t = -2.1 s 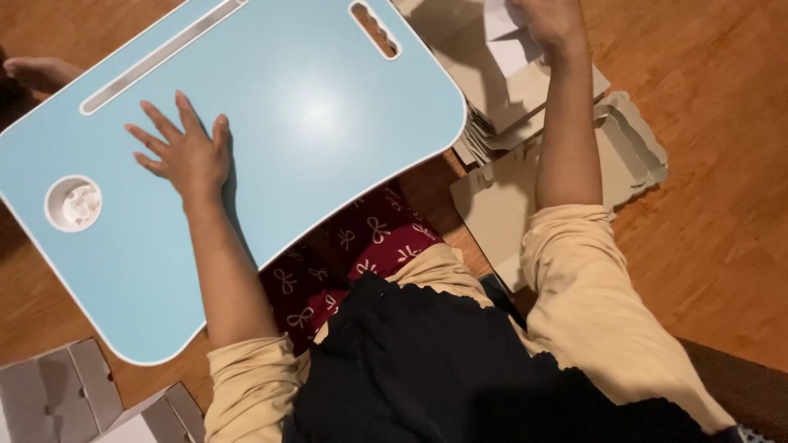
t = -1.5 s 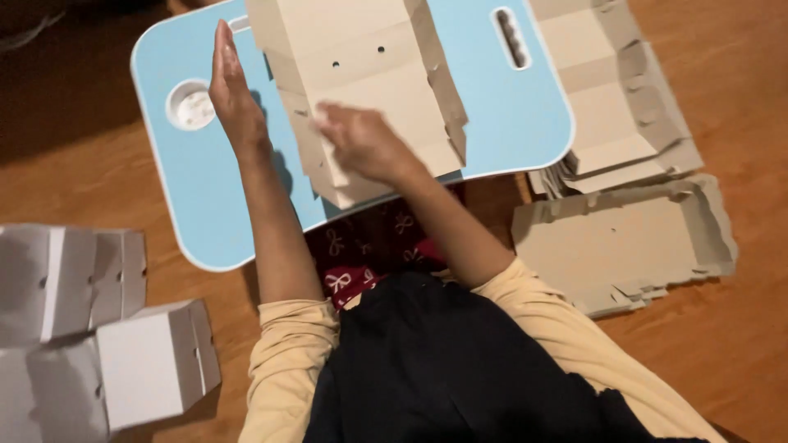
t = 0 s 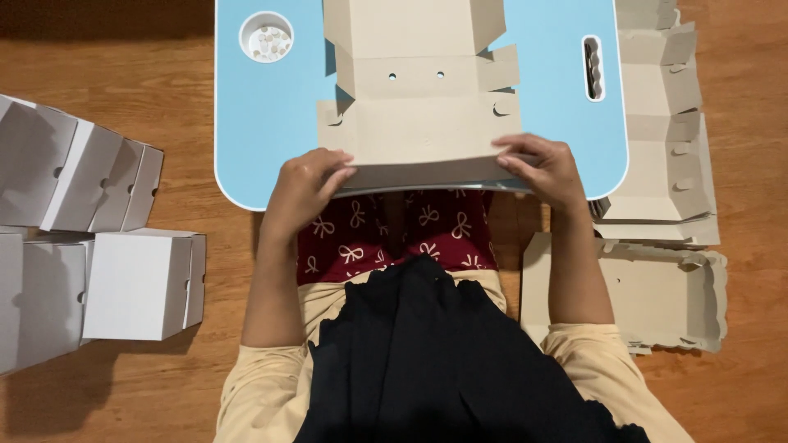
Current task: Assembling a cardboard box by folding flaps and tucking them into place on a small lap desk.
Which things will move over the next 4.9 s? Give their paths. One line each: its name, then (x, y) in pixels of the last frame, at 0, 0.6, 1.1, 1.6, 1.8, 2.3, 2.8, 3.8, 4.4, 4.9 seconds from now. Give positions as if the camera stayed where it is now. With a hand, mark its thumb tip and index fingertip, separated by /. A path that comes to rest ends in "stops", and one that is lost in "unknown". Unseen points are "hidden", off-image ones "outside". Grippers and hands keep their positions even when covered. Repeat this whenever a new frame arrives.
white and tan cardboard box blank: (416, 76) (421, 75) (417, 72) (419, 97) (420, 95) (420, 78) (417, 67) (402, 69) (399, 69) (394, 56)
left hand: (353, 172)/(354, 163) (416, 200)/(431, 166) (365, 202)/(375, 157) (344, 218)/(360, 200) (333, 200)/(351, 187) (335, 134)/(348, 129) (325, 73)/(327, 56) (320, 91)/(304, 92) (428, 118)/(421, 73) (374, 89)/(391, 55)
right hand: (493, 164)/(490, 142) (457, 173)/(453, 154) (474, 187)/(472, 146) (513, 199)/(499, 188) (521, 182)/(512, 182) (511, 129)/(496, 106) (519, 70)/(511, 89) (491, 69)/(513, 44) (425, 99)/(422, 66) (472, 4)/outside

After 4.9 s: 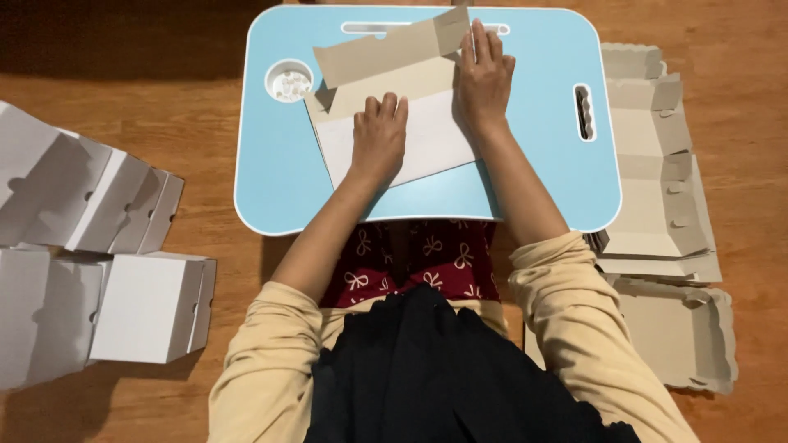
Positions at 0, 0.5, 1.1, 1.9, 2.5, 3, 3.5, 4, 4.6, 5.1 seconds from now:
white and tan cardboard box blank: (404, 101) (424, 108) (417, 122) (422, 133) (421, 125) (420, 128) (422, 127) (419, 126) (421, 154) (427, 165)
left hand: (385, 130)/(402, 100) (407, 130)/(419, 103) (359, 102)/(320, 68) (421, 120)/(420, 93) (400, 105)/(391, 78) (386, 105)/(385, 78) (397, 103)/(403, 76) (359, 99)/(362, 74) (357, 144)/(335, 114) (357, 197)/(328, 168)
right hand: (474, 59)/(469, 31) (458, 15)/(456, 15) (463, 68)/(463, 61) (421, 119)/(416, 97) (434, 90)/(452, 69) (451, 88)/(481, 65) (408, 102)/(415, 75) (474, 89)/(493, 66) (493, 122)/(510, 99) (502, 174)/(530, 147)

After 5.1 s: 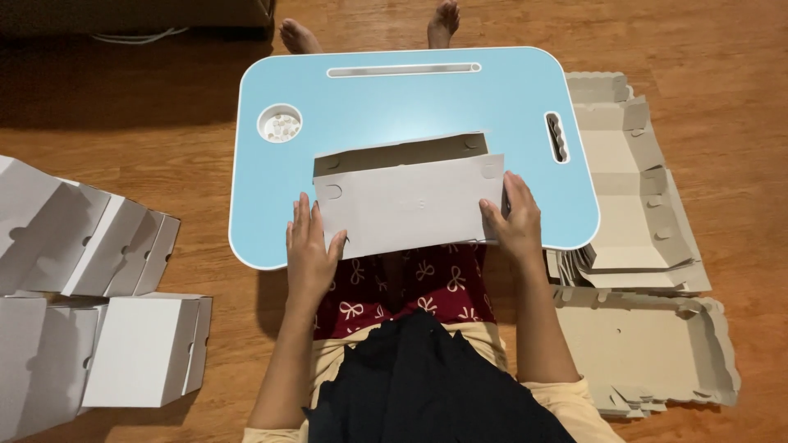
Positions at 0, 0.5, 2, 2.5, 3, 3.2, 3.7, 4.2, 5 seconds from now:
white and tan cardboard box blank: (410, 197) (416, 141) (406, 153) stops
left hand: (344, 231)/(316, 205) (329, 187)/(325, 180) (364, 238)/(368, 208) (411, 278)/(414, 240) (416, 279)/(444, 241) (415, 278)/(444, 241) (414, 276)/(444, 241) (419, 280)/(439, 240) (347, 199)/(316, 184)
right hand: (482, 202)/(506, 175) (507, 157)/(518, 138) (479, 244)/(475, 217) (435, 258)/(434, 230) (476, 231)/(480, 217) (493, 196)/(510, 176) (466, 182)/(470, 154) (435, 189)/(437, 172) (429, 191)/(436, 167)

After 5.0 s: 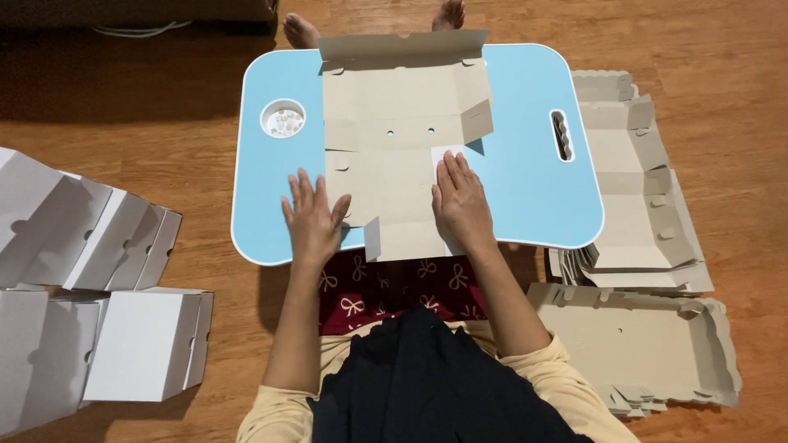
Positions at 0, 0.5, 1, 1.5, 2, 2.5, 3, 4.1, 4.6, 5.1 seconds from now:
left hand: (351, 194)/(319, 179) (386, 196)/(380, 156) (436, 212)/(416, 173) (450, 222)/(442, 184) (450, 224)/(441, 187) (449, 227)/(434, 201) (381, 187)/(382, 163) (419, 169)/(394, 140) (411, 166)/(392, 144) (410, 171)/(392, 138)
right hand: (434, 187)/(440, 163) (434, 187)/(440, 163) (447, 192)/(439, 165) (460, 169)/(458, 165) (485, 90)/(502, 80) (426, 126)/(455, 95) (408, 148)/(430, 121) (408, 146)/(428, 121) (415, 155)/(424, 128) (466, 89)/(490, 68)

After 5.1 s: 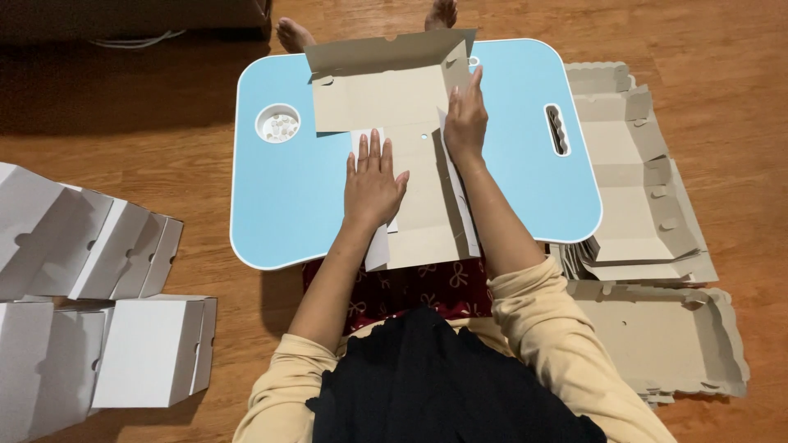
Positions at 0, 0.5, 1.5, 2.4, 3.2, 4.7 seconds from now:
left hand: (405, 172)/(386, 139) (380, 148)/(357, 124) (376, 104)/(376, 103) (371, 113)/(371, 97) (386, 109)/(368, 84) (387, 105)/(363, 80)
right hand: (458, 87)/(482, 65) (401, 121)/(421, 98) (404, 115)/(419, 96) (433, 62)/(474, 3) (399, 69)/(420, 51) (447, 95)/(438, 87)

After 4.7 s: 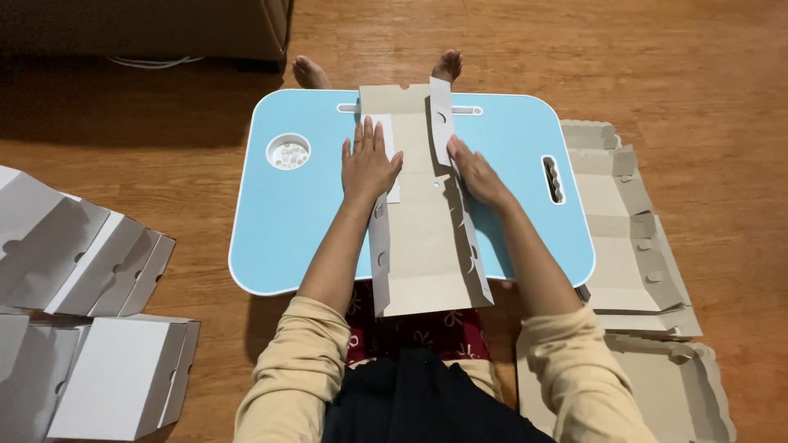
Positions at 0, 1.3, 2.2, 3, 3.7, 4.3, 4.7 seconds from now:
white and tan cardboard box blank: (419, 193) (417, 172) (413, 174) (417, 179) stops
left hand: (400, 152)/(378, 127) (415, 224)/(399, 193) (422, 287)/(399, 244) (381, 285)/(378, 264) (370, 257)/(370, 246) (364, 250)/(361, 253) (365, 242)/(358, 236)
right hand: (457, 149)/(447, 140) (439, 182)/(452, 165) (433, 273)/(449, 239) (445, 283)/(461, 259) (450, 275)/(460, 263) (467, 244)/(474, 250) (478, 244)/(481, 232)

